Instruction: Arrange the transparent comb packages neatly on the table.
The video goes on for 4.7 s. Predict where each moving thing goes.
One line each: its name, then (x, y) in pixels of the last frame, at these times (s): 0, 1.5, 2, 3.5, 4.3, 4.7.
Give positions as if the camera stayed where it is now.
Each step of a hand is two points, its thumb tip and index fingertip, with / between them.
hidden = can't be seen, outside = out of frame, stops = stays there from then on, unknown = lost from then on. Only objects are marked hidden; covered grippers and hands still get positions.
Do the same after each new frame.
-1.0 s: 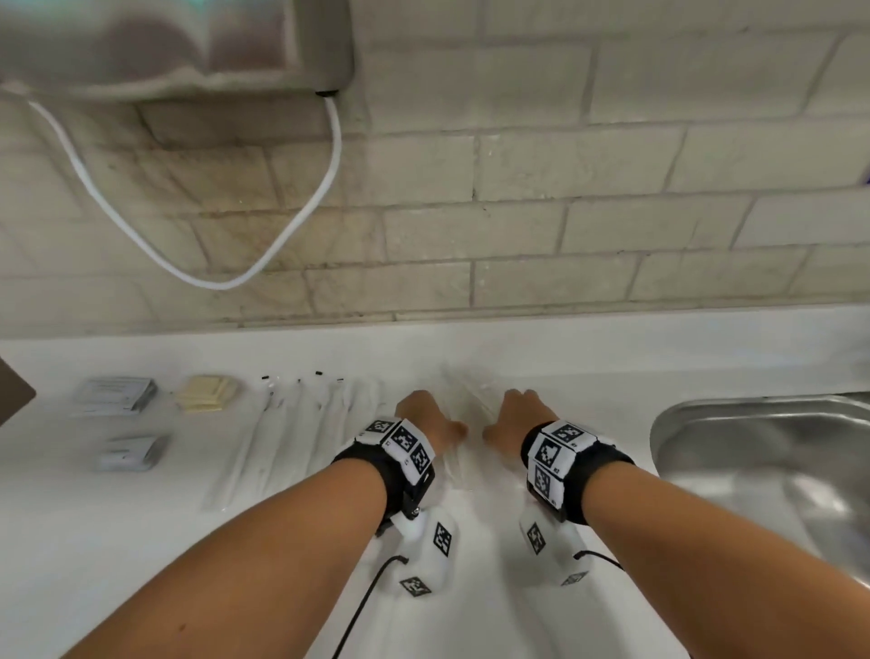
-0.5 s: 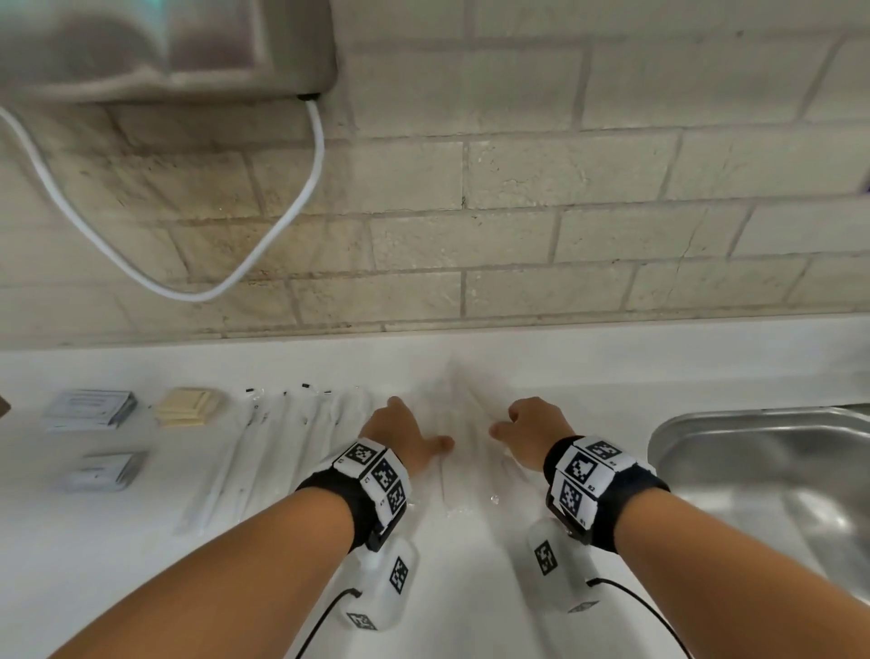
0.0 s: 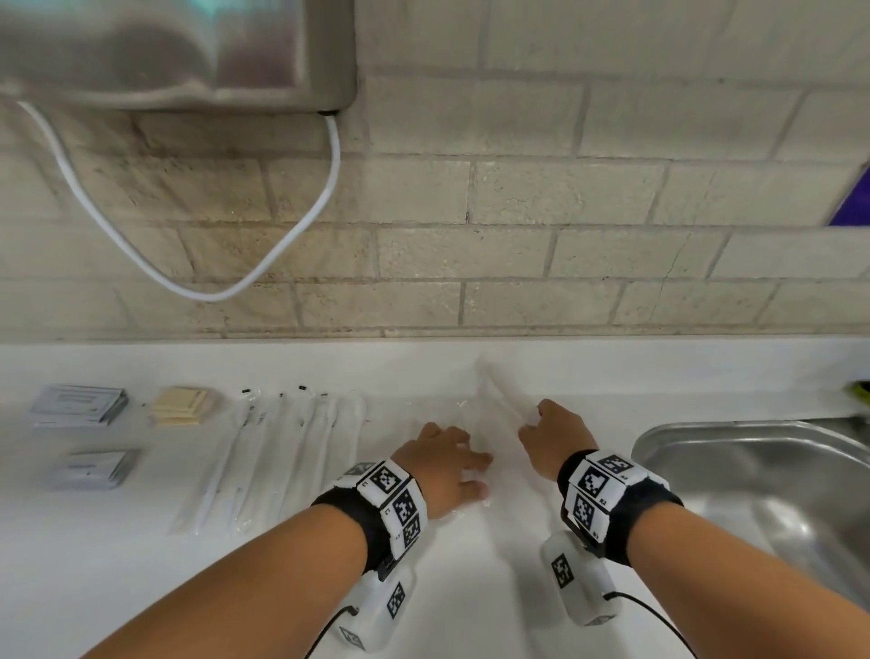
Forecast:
transparent comb package: (514, 405) (509, 443) (489, 441) (489, 441) (481, 438) (481, 437)
transparent comb package: (432, 442) (435, 441) (414, 447) (413, 449) (419, 440) (420, 439)
left hand: (487, 486)/(492, 458) (469, 458)/(483, 438) (403, 469)/(402, 460) (390, 468)/(392, 455) (430, 485)/(432, 449) (432, 484)/(432, 450)
right hand: (531, 426)/(534, 421) (508, 445)/(512, 428) (422, 489)/(412, 454) (415, 486)/(417, 453) (455, 483)/(442, 452) (457, 486)/(444, 457)

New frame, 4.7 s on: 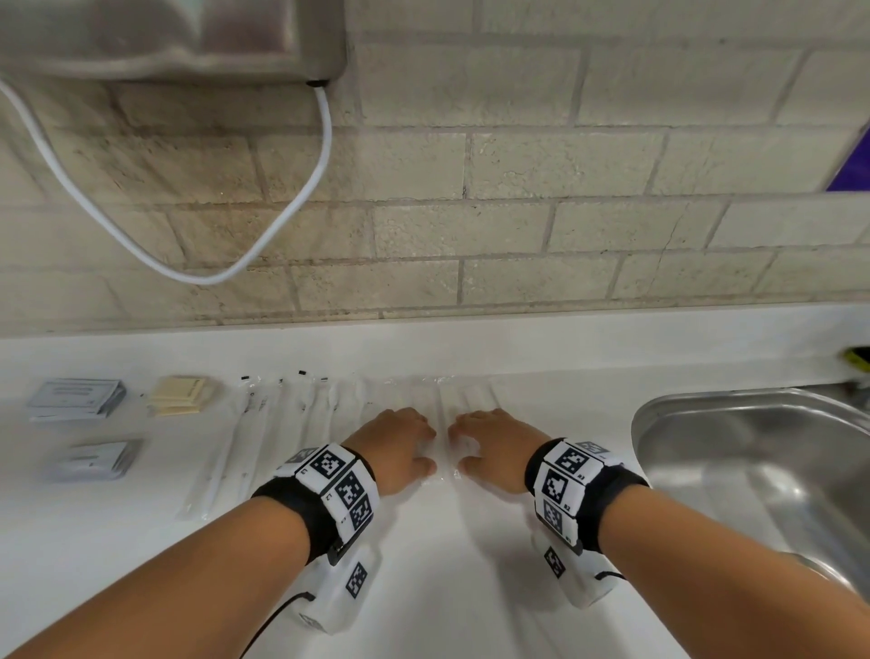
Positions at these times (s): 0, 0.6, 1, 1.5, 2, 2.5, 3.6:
left hand: (437, 462)/(435, 429) (468, 455)/(467, 419) (512, 467)/(496, 419) (510, 469)/(500, 427) (507, 472)/(499, 429) (476, 445)/(466, 393) (428, 462)/(424, 423)
right hand: (462, 462)/(448, 435) (539, 439)/(501, 406) (533, 449)/(511, 414) (536, 447)/(513, 415) (533, 450)/(512, 419) (513, 443)/(501, 404) (462, 468)/(449, 433)

